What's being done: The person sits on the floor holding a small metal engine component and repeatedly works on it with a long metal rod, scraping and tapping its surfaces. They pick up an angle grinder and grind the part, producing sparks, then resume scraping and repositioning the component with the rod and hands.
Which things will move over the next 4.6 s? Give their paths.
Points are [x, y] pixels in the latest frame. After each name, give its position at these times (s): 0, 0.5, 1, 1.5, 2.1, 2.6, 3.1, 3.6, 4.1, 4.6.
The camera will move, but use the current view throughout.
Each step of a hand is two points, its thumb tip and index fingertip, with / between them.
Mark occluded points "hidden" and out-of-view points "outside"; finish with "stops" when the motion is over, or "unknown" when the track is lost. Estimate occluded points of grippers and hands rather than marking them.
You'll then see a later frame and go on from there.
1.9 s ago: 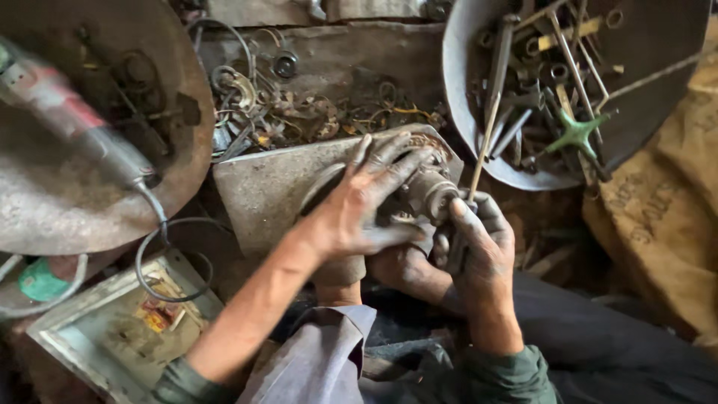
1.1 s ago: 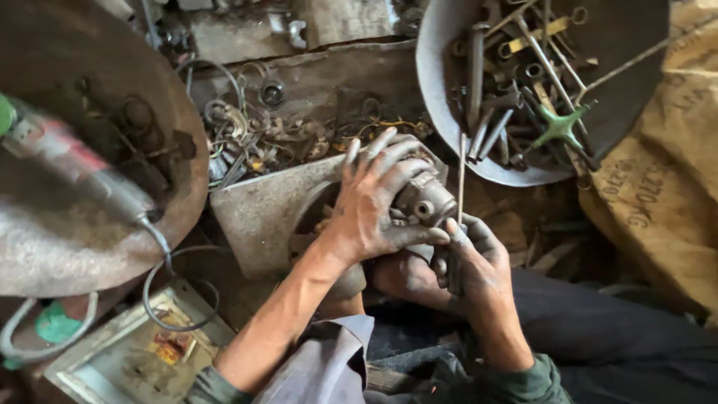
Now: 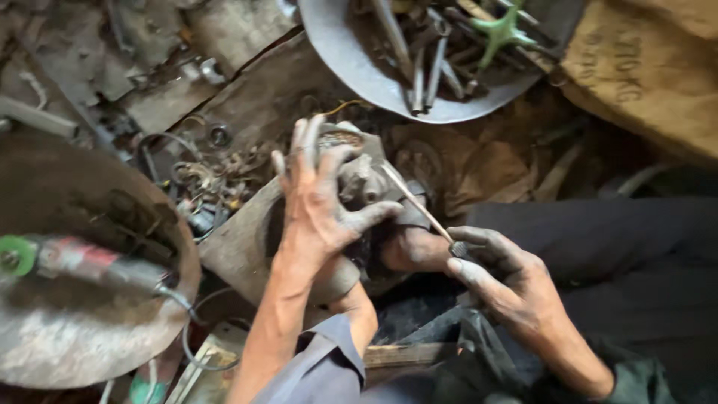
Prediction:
small metal engine component: [361, 182] [354, 186] [357, 217] [356, 201] [357, 201] [355, 201] [355, 190] [350, 186] [344, 189] [344, 184]
long screwdriver with dark handle: [444, 235] [426, 234] [429, 265] [437, 261] [423, 271] [423, 269] [418, 253] [416, 247] [409, 249] [410, 242]
left hand: [392, 215]/[356, 147] [390, 203]/[337, 141] [398, 225]/[360, 173] [392, 209]/[354, 156] [398, 212]/[357, 164] [397, 213]/[356, 165] [395, 207]/[352, 159] [381, 205]/[350, 156] stops
right hand: [460, 266]/[455, 238] [444, 258]/[432, 235] [457, 295]/[441, 275] [458, 291]/[443, 272] [444, 291]/[423, 275] [451, 285]/[426, 277] [447, 265]/[419, 267] [443, 252]/[406, 244] [434, 256]/[417, 270] [419, 270]/[412, 231]

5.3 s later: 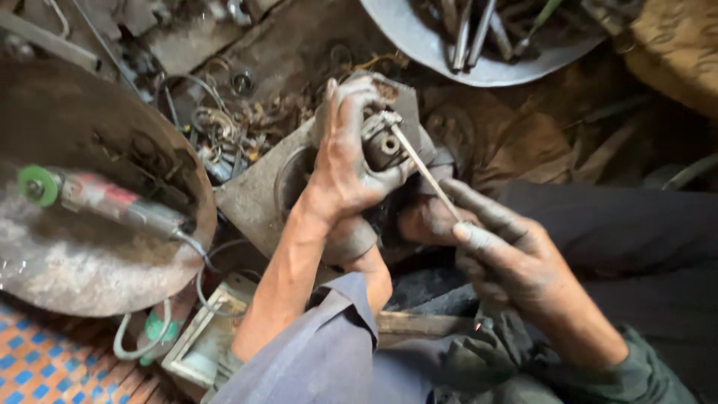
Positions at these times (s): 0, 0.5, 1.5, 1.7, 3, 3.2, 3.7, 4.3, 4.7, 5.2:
small metal engine component: [380, 137] [377, 135] [361, 109] [370, 108] [364, 84] [361, 79] [361, 87] [380, 98] [369, 99] [386, 83]
long screwdriver with dark handle: [451, 208] [454, 206] [470, 184] [468, 183] [465, 184] [465, 183] [486, 168] [492, 171] [494, 172] [485, 163]
hexagonal iron weight with hole: [381, 123] [381, 123] [388, 134] [388, 136] [371, 132] [370, 131] [376, 133] stops
left hand: [409, 162]/[378, 96] [413, 169]/[387, 99] [371, 128]/[362, 65] [360, 109]/[367, 56] [351, 66]/[353, 35] [347, 57]/[350, 31] [361, 64]/[346, 33] [382, 88]/[390, 56] [373, 96]/[365, 65] [386, 95]/[391, 63]
right hand: [467, 232]/[446, 193] [453, 241]/[458, 193] [468, 209]/[476, 182] [466, 208]/[474, 181] [478, 216]/[489, 185] [476, 207]/[488, 184] [491, 191]/[507, 169] [497, 199]/[511, 171] [507, 186]/[516, 165] [492, 176]/[505, 137]

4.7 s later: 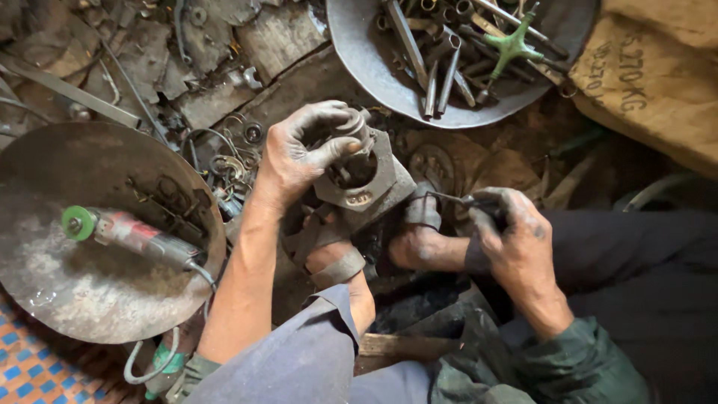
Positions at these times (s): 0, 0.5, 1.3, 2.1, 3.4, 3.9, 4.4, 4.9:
small metal engine component: [349, 144] [360, 131] [366, 190] [362, 186] [375, 184] [341, 165] stops
long screwdriver with dark handle: [463, 201] [454, 193] stops
left hand: [351, 142]/[345, 118] [360, 140]/[363, 116] [361, 220]/[352, 195] [390, 238]/[311, 165] [402, 213]/[386, 163] [338, 182]/[342, 141] [330, 165]/[333, 125] [345, 179]/[356, 131]
right hand: [476, 213]/[481, 194] [462, 204]/[468, 171] [453, 202]/[463, 169] [462, 198]/[474, 163] [459, 199]/[471, 166] [458, 201]/[468, 167] [461, 199]/[474, 160] [460, 200]/[471, 160]

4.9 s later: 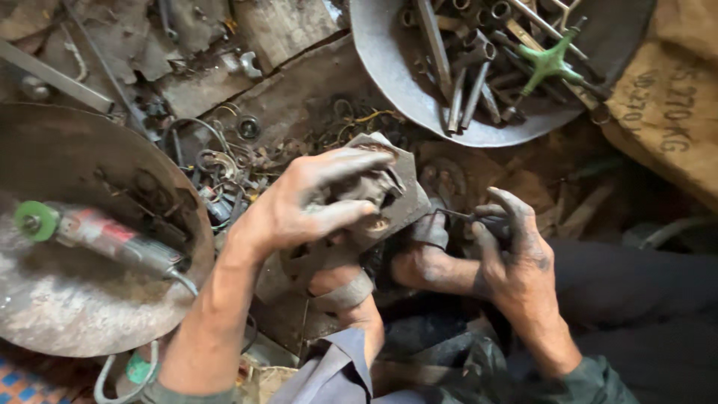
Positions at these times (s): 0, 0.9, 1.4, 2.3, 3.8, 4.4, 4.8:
small metal engine component: [361, 189] [368, 172] [370, 177] [356, 184] [169, 352] [195, 290] [304, 211]
long screwdriver with dark handle: [472, 219] [475, 213] [478, 213] [479, 213] [474, 177] [442, 197] [424, 209]
hexagonal iron weight with hole: [379, 191] [378, 192] [380, 190] [365, 194] [384, 223] [394, 171] [385, 223]
left hand: [365, 208]/[380, 154] [389, 172]/[379, 135] [355, 158]/[365, 154] [319, 164]/[379, 153] [90, 377]/[132, 346] [106, 307]/[176, 274] [268, 181]/[314, 183]
right hand: [480, 230]/[497, 190] [482, 221]/[501, 186] [484, 223]/[503, 188] [492, 221]/[511, 189] [389, 216]/[398, 183] [355, 134]/[387, 114] [349, 166]/[340, 147]

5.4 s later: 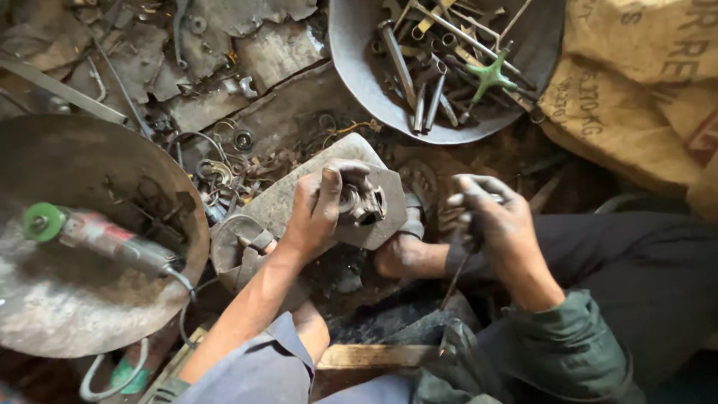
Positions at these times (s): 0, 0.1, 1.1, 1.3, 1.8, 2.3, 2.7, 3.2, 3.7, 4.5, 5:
small metal engine component: [357, 200] [359, 202] [351, 202] [353, 202] [345, 209] [333, 209] [337, 207] [345, 201] [341, 197] [356, 210] [358, 205]
long screwdriver with dark handle: [462, 256] [455, 262] [476, 251] [460, 249] [447, 258] [424, 270] [440, 268] [488, 256] [472, 254] [451, 197] [392, 189]
left hand: [345, 173]/[366, 176] [342, 180]/[360, 173] [328, 209]/[334, 182] [323, 210]/[333, 181] [333, 229]/[328, 186] [318, 233]/[313, 188] [331, 231]/[319, 184] [334, 215]/[326, 172] [323, 204]/[322, 170] [351, 238]/[351, 173] [378, 229]/[361, 173]
right hand: [467, 180]/[458, 180] [448, 200]/[436, 198] [454, 225]/[450, 214] [436, 231]/[434, 220] [424, 246]/[423, 232] [401, 267]/[407, 252] [414, 260]/[417, 243] [461, 228]/[458, 221] [446, 231]/[445, 221] [480, 143]/[471, 143] [419, 170]/[414, 159]

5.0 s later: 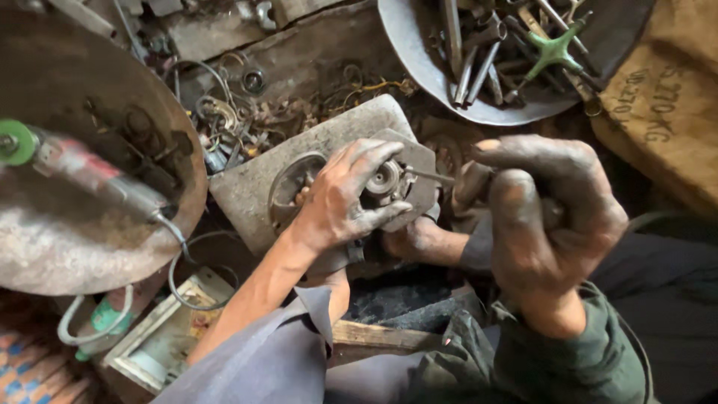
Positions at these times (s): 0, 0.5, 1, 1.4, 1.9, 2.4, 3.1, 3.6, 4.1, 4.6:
long screwdriver with dark handle: [460, 183] [447, 188] [418, 182] [385, 186] [392, 175] hidden hidden hidden [401, 176] [400, 185]
left hand: [402, 209]/[398, 144] [406, 210]/[400, 147] [413, 207]/[402, 151] [419, 203]/[401, 147] [421, 200]/[405, 144] [414, 202]/[397, 146] stops
right hand: [504, 168]/[494, 150] [496, 173]/[483, 152] [393, 151]/[416, 136] [442, 145]/[430, 168] [394, 148]/[420, 149] [375, 195]/[406, 151] [360, 208]/[385, 147] [387, 199]/[414, 172] [403, 144]/[412, 142] [427, 126]/[405, 147]

